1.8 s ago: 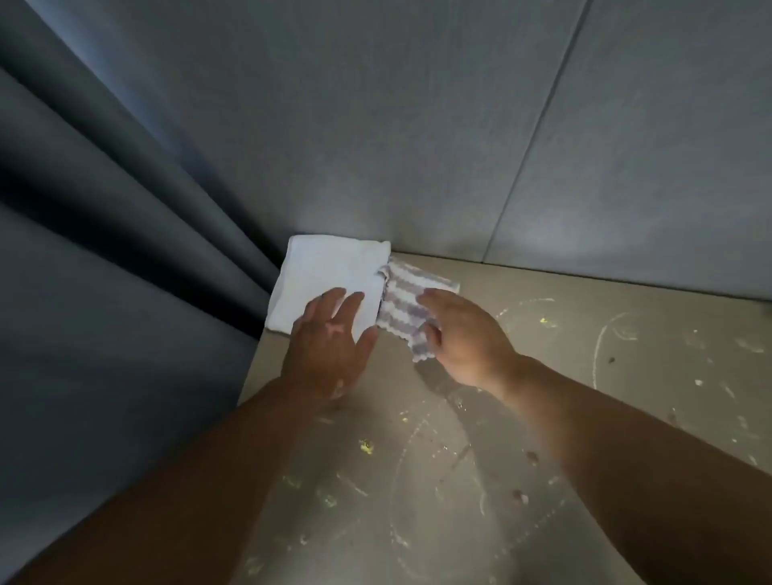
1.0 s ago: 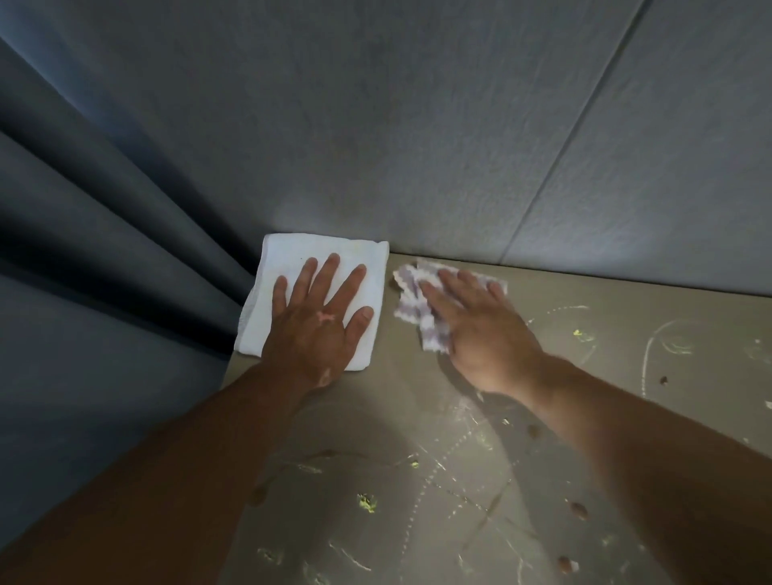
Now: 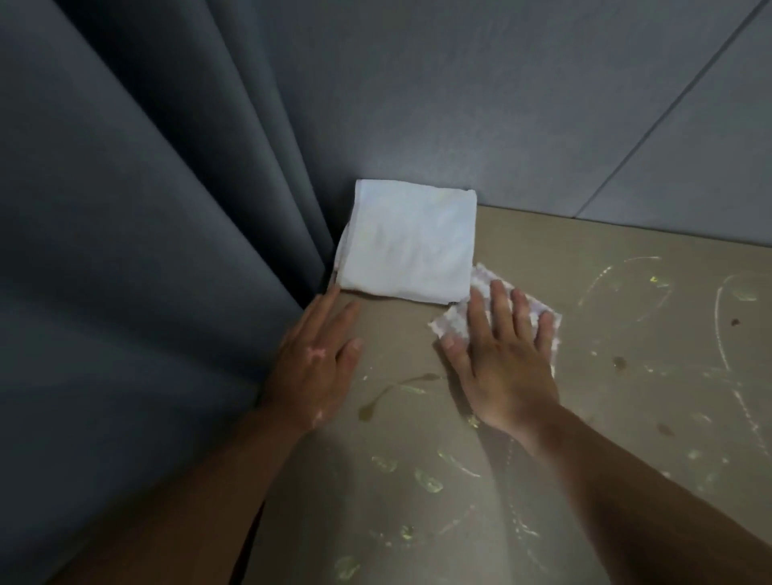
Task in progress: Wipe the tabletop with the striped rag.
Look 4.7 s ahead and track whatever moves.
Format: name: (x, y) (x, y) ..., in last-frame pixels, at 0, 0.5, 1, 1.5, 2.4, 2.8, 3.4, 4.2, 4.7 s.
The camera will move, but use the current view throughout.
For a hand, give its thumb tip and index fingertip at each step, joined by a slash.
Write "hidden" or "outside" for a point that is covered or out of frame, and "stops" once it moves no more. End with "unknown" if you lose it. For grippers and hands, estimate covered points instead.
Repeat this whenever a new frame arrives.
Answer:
purple and white striped rag: (497, 326) (429, 347) (413, 438) (365, 371) (334, 489) (409, 374) (428, 577) outside outside
left hand: (355, 337)/(353, 302) (315, 400)/(301, 354) (307, 433)/(295, 382) (285, 446)/(288, 401) (256, 495)/(266, 442) (272, 490)/(281, 443) (274, 482)/(282, 450) (301, 511)/(291, 454) outside
right hand: (453, 333)/(476, 293) (386, 381)/(406, 320) (376, 502)/(377, 421) (316, 414)/(340, 340) (315, 541)/(297, 473) (374, 398)/(380, 343) outside/(394, 541) outside/(449, 570) outside

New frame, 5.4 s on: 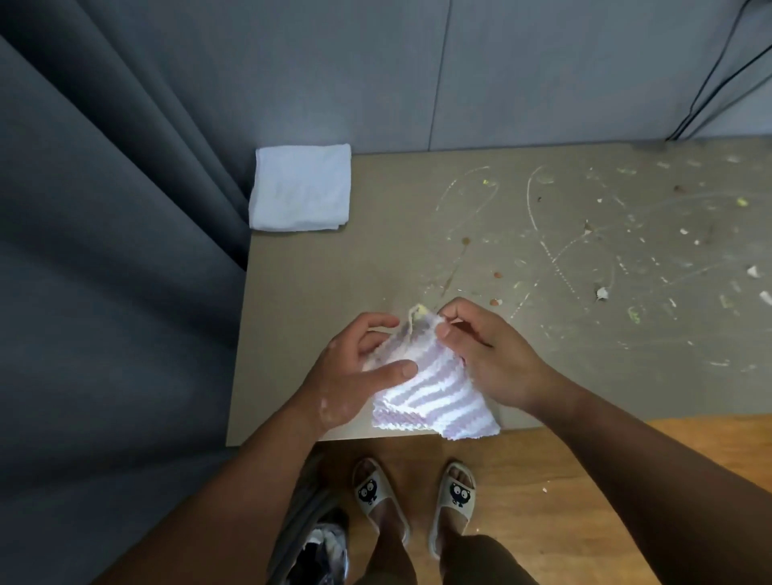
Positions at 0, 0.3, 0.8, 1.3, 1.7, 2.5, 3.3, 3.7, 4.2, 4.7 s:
purple and white striped rag: (431, 381) (417, 351) (392, 409) (380, 385) (376, 363) (401, 362) (432, 348) (450, 224) (449, 259) (478, 175)
left hand: (414, 367)/(402, 330) (402, 364)/(407, 345) (379, 449)/(381, 387) (361, 359)/(347, 362) (318, 321)/(314, 290) (319, 312)/(314, 280) (374, 275)/(371, 255) (384, 255)/(381, 231) (386, 250)/(382, 229) (411, 221)/(401, 199)
right hand: (438, 325)/(441, 340) (445, 287)/(432, 300) (408, 421)/(408, 414) (395, 351)/(391, 332) (341, 408)/(346, 355) (361, 397)/(373, 347) (390, 373)/(403, 328) (418, 232)/(423, 205) (416, 276)/(421, 246) (441, 176)/(458, 151)

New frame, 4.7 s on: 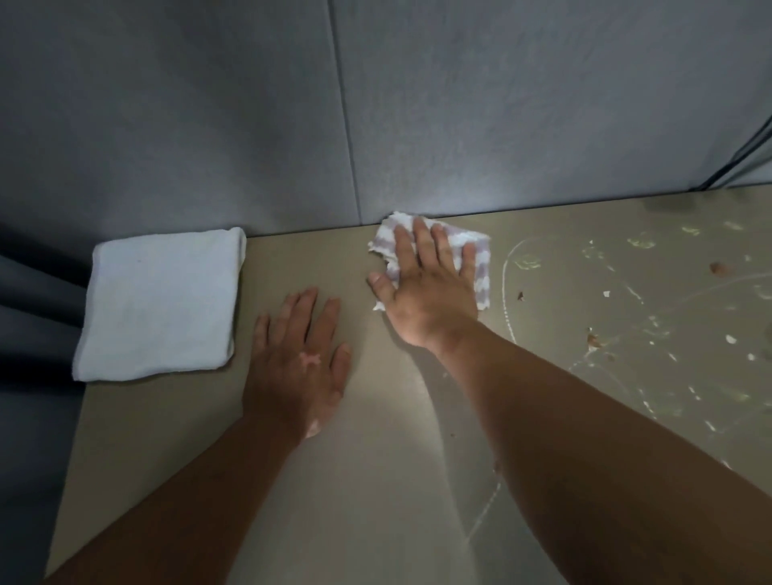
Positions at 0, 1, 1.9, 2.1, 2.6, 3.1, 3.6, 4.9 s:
purple and white striped rag: (432, 262) (467, 338) (587, 319) (494, 375) (555, 439) (521, 425) (520, 534) outside
left hand: (335, 341)/(323, 303) (355, 324)/(341, 283) (355, 322)/(343, 279) (356, 323)/(344, 279) (354, 379)/(338, 327) (350, 392)/(338, 336) (346, 389)/(338, 337) (322, 445)/(325, 389)
right hand: (377, 269)/(403, 225) (408, 349)/(434, 296) (526, 300)/(570, 272) (431, 373)/(474, 326) (488, 441)/(519, 379) (450, 409)/(505, 368) (447, 536)/(482, 463) outside/(565, 552)

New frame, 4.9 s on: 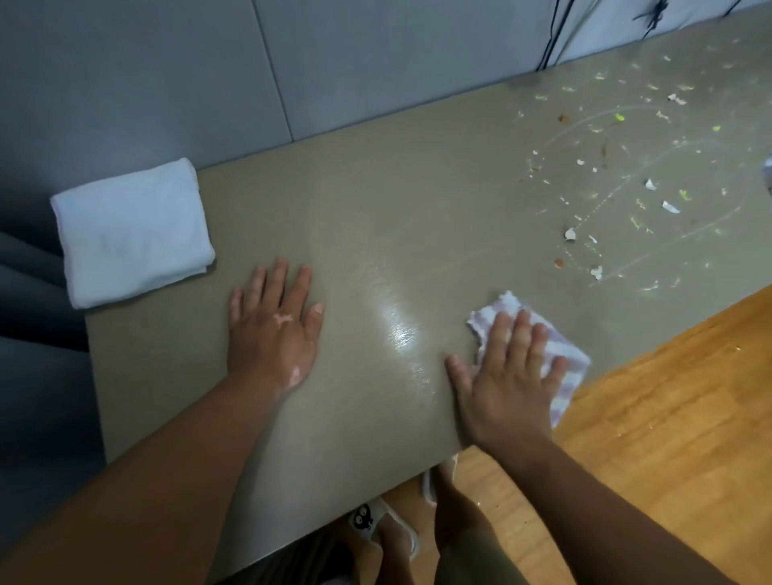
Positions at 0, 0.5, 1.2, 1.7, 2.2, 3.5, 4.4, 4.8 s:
purple and white striped rag: (527, 359) (395, 266) (339, 342) (514, 355) (582, 372) (757, 287) (668, 314) (639, 307)
left hand: (311, 304)/(301, 270) (293, 286)/(286, 256) (269, 280)/(273, 256) (354, 323)/(347, 298) (557, 375)/(545, 313) outside (647, 272)/(615, 235) (582, 322)/(587, 283)
right hand: (457, 354)/(505, 321) (348, 288)/(359, 244) (302, 396)/(291, 343) (488, 365)/(467, 339) (623, 342)/(572, 344) outside (710, 315)/(694, 276) (701, 345)/(674, 287)

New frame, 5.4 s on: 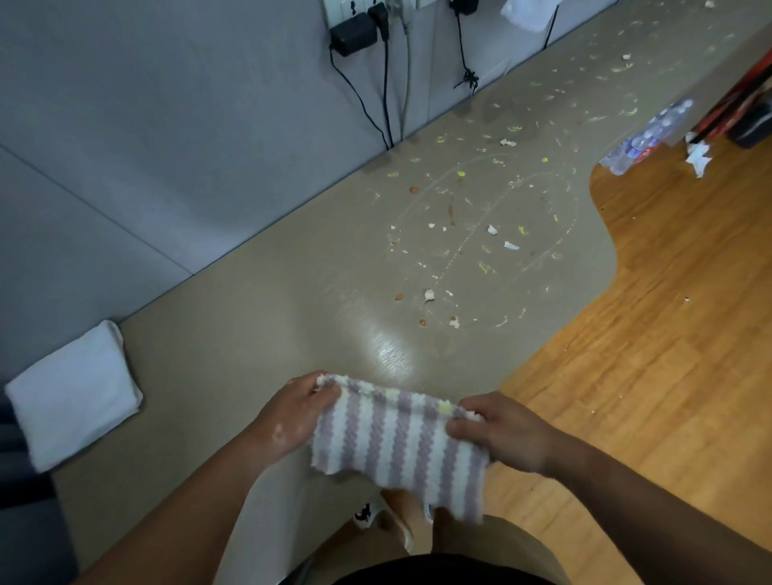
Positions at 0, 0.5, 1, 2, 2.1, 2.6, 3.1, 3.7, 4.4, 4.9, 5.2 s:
purple and white striped rag: (401, 441) (360, 420) (397, 380) (400, 338) (398, 320) (478, 253) (388, 265) (410, 255) (431, 178) (377, 222) (419, 178)
left hand: (338, 386)/(343, 401) (329, 349)/(330, 328) (314, 334)/(307, 307) (334, 278)/(325, 256) (330, 273)/(322, 251) (317, 251)/(301, 230) (317, 244)/(304, 223) (317, 241)/(304, 219) (316, 241)/(304, 219) (318, 239)/(304, 219) (323, 234)/(304, 221)
right hand: (445, 422)/(452, 438) (381, 438)/(386, 405) (349, 406)/(355, 356) (348, 355)/(366, 313) (350, 340)/(361, 297) (430, 246)/(461, 217) (342, 282)/(355, 242) (358, 257)/(392, 225) (387, 174)/(413, 144) (331, 232)/(346, 195) (371, 176)/(395, 145)

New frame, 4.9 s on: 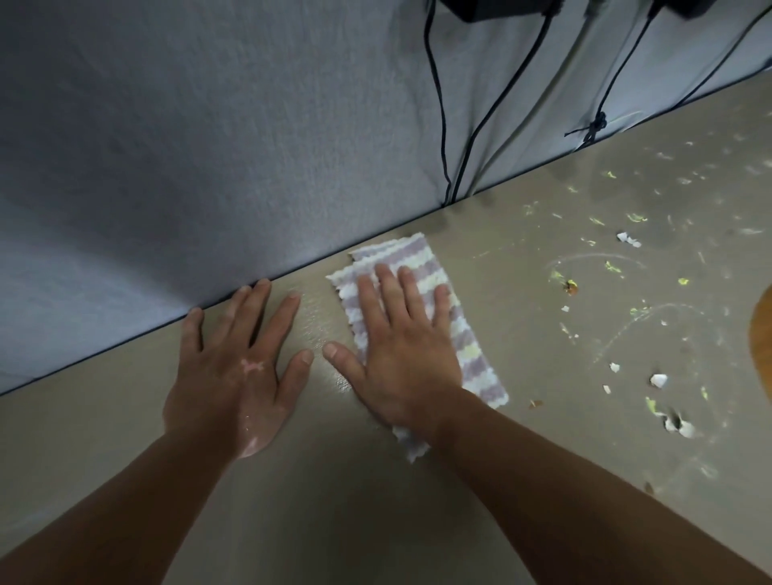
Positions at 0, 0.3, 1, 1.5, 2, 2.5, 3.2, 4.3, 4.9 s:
purple and white striped rag: (414, 338) (491, 269) (513, 280) (568, 332) (546, 346) (574, 461) (567, 430) (597, 488) outside
left hand: (302, 349)/(285, 297) (313, 338)/(284, 300) (383, 321)/(356, 272) (389, 316)/(360, 267) (384, 314)/(363, 262) (385, 332)/(367, 279) (387, 322)/(369, 272) (395, 349)/(375, 297) (483, 453)/(457, 374)
right hand: (329, 343)/(366, 273) (416, 251)/(459, 201) (446, 239)/(512, 217) (500, 296)/(548, 259) (484, 296)/(550, 276) (486, 431)/(539, 370) (493, 377)/(566, 348) (523, 423)/(596, 399) outside/(573, 521)

